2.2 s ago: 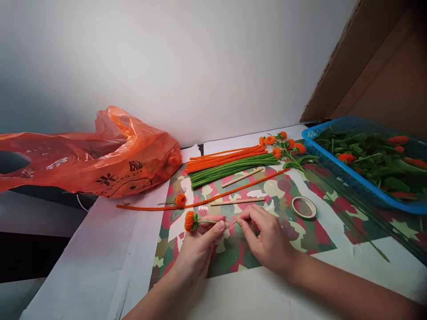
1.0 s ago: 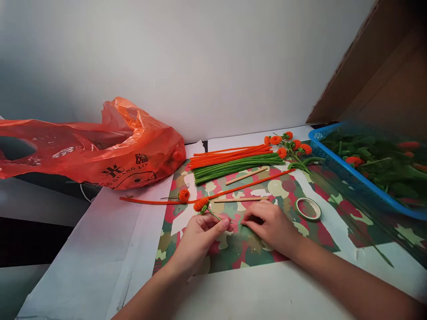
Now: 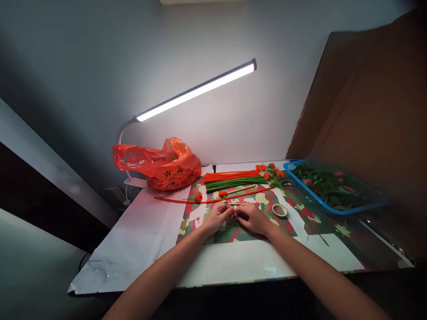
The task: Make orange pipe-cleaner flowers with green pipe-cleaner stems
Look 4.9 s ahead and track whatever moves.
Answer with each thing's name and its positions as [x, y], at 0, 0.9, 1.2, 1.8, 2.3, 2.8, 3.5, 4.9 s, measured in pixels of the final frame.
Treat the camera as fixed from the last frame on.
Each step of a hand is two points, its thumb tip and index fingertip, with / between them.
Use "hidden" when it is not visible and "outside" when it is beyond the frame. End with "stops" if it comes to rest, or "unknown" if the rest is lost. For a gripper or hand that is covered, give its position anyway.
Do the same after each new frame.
orange pipe-cleaner flower with green stem: [223, 196] [244, 212] [244, 212] [244, 213] [241, 207] [238, 210] stops
left hand: [236, 208]/[232, 218] [239, 219]/[240, 230] [240, 221]/[239, 234] [238, 223]/[236, 234] [236, 217]/[237, 227] [233, 211]/[236, 217] [240, 213]/[237, 222] [240, 213]/[239, 221]
right hand: [239, 219]/[235, 220] [242, 211]/[239, 204] [241, 214]/[237, 204] [241, 214]/[237, 207] [245, 206]/[238, 201] [241, 209]/[239, 209] [242, 213]/[237, 203] [241, 211]/[237, 207]

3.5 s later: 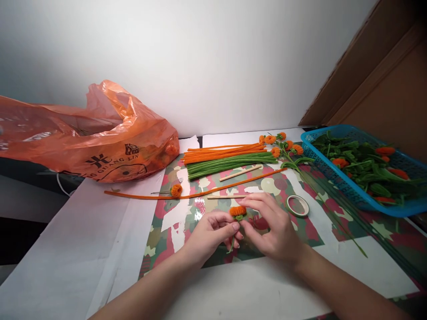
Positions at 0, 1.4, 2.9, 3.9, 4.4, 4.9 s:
orange pipe-cleaner flower with green stem: [238, 214] [239, 216] [243, 231] [241, 233] [237, 225] [231, 211]
left hand: [244, 225]/[239, 234] [244, 225]/[241, 232] [247, 235]/[243, 240] [247, 241]/[242, 251] [242, 230]/[241, 237] [233, 218]/[236, 226]
right hand: [247, 221]/[239, 207] [245, 216]/[238, 212] [239, 244]/[228, 230] [238, 246]/[228, 234] [248, 240]/[230, 207] [245, 214]/[232, 202]

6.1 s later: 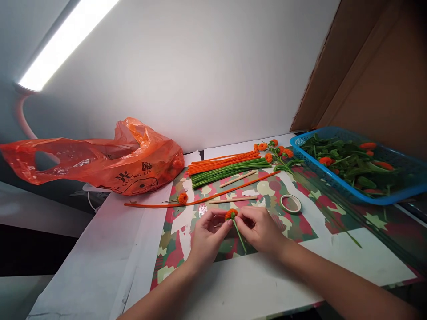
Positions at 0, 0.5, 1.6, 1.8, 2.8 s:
orange pipe-cleaner flower with green stem: [232, 216] [232, 223] [231, 221] [231, 214] [159, 170]
left hand: [234, 221]/[229, 216] [236, 225]/[226, 226] [230, 222]/[226, 226] [229, 220]/[227, 223] [155, 176]/[159, 180]
right hand: [237, 218]/[246, 230] [238, 224]/[242, 229] [235, 222]/[224, 217] [236, 218]/[229, 210] [235, 220]/[228, 205]

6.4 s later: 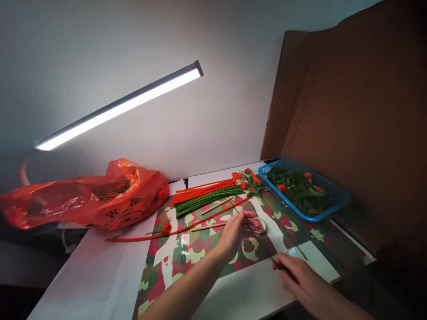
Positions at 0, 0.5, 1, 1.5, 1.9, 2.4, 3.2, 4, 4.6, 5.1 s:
roll of green floral tape: [258, 226] [258, 227] [250, 221] [216, 217] [210, 195] [212, 196] [213, 198] [222, 196] [219, 196] [217, 196]
long dark green floral wire: [264, 244] [192, 274] [215, 275] [212, 260] [210, 240] [213, 246] [214, 248] [220, 248] stops
left hand: [244, 209]/[251, 218] [174, 206]/[176, 210] [205, 220]/[204, 215] [208, 217]/[201, 206] [209, 198]/[207, 198] [212, 200]/[208, 202] [212, 202]/[208, 205] [214, 201]/[209, 195] [215, 197]/[214, 197] [213, 194]/[212, 198]

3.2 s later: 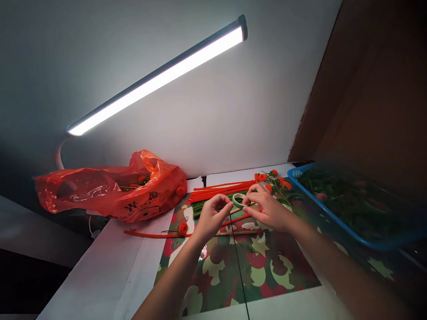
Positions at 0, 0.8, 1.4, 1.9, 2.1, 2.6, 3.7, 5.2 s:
roll of green floral tape: [240, 200] [251, 199] [247, 198] [245, 198] [245, 198] [246, 199] [251, 197] hidden
long dark green floral wire: [238, 262] [245, 263] [248, 262] [246, 262] [245, 262] [245, 262] [246, 260] [249, 262]
left hand: [236, 204]/[231, 207] [240, 203]/[232, 196] [242, 199]/[238, 199] [239, 195]/[236, 200] [239, 196]/[235, 201] [239, 195]/[236, 199] [242, 197]/[239, 200] [243, 197]/[237, 202]
right hand: [245, 207]/[246, 210] [244, 197]/[245, 203] [241, 196]/[244, 204] [238, 196]/[241, 204] [237, 197]/[241, 205] [237, 198]/[241, 205] [241, 198]/[244, 204] [241, 201]/[241, 208]

